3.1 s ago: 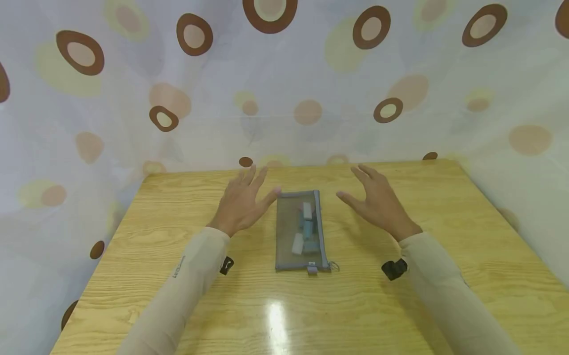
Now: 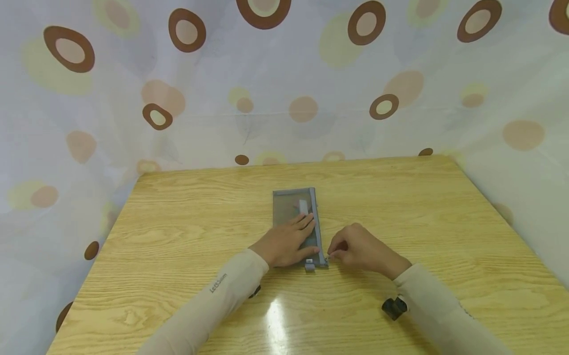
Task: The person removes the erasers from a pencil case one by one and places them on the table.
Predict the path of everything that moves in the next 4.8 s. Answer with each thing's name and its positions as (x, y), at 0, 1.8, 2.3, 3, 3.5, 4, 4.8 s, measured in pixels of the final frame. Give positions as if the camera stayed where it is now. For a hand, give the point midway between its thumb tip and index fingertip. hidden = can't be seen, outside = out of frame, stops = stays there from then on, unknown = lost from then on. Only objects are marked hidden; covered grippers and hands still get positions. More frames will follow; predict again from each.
right hand: (335, 253) (334, 239) unknown

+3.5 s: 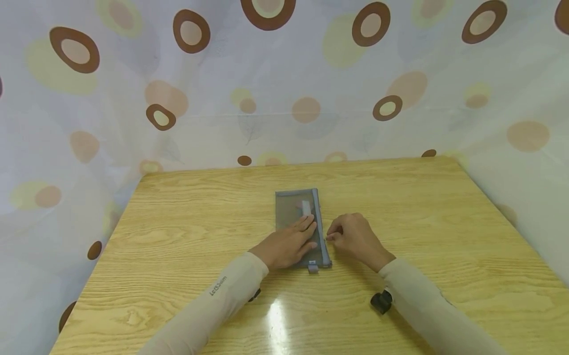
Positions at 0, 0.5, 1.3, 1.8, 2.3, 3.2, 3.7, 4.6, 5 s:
right hand: (334, 234) (333, 230) (332, 224) (330, 227) (331, 225) (331, 220) (331, 216) (328, 212) (327, 212)

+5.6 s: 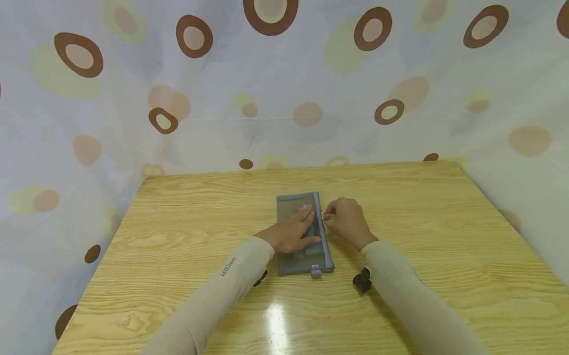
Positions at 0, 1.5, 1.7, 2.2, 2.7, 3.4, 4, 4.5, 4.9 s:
right hand: (331, 216) (328, 208) (329, 209) (329, 208) (329, 205) (329, 201) (330, 199) stops

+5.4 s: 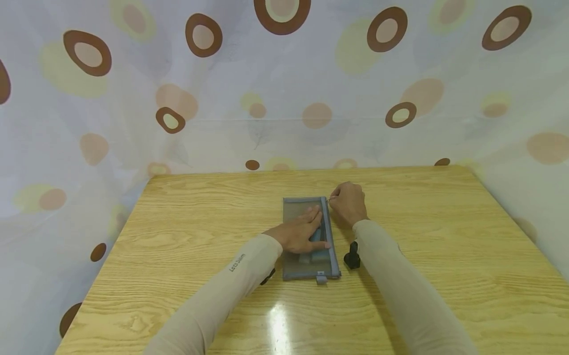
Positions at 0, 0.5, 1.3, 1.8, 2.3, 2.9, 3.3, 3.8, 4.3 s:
right hand: (338, 198) (338, 197) (338, 196) (336, 195) (337, 192) (347, 196) (352, 208) (340, 224) (338, 229)

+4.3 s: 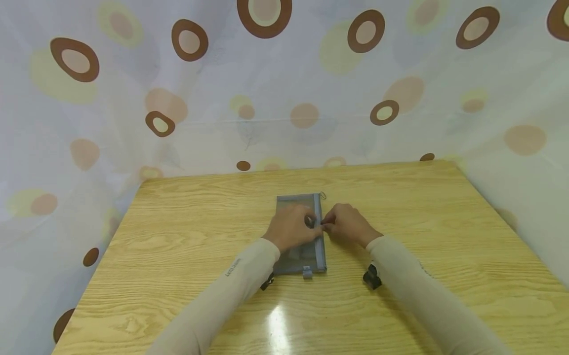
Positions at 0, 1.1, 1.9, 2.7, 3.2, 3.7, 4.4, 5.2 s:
left hand: (323, 222) (312, 217) (301, 214) (289, 226) stops

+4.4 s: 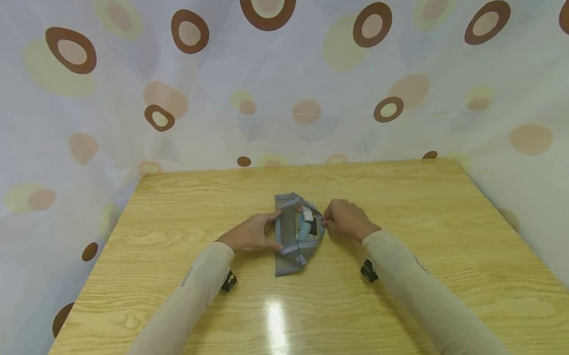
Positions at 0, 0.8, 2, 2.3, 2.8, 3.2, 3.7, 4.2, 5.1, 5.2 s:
right hand: (328, 223) (328, 224) (328, 223) (327, 222) (325, 211) (317, 218) (310, 228) stops

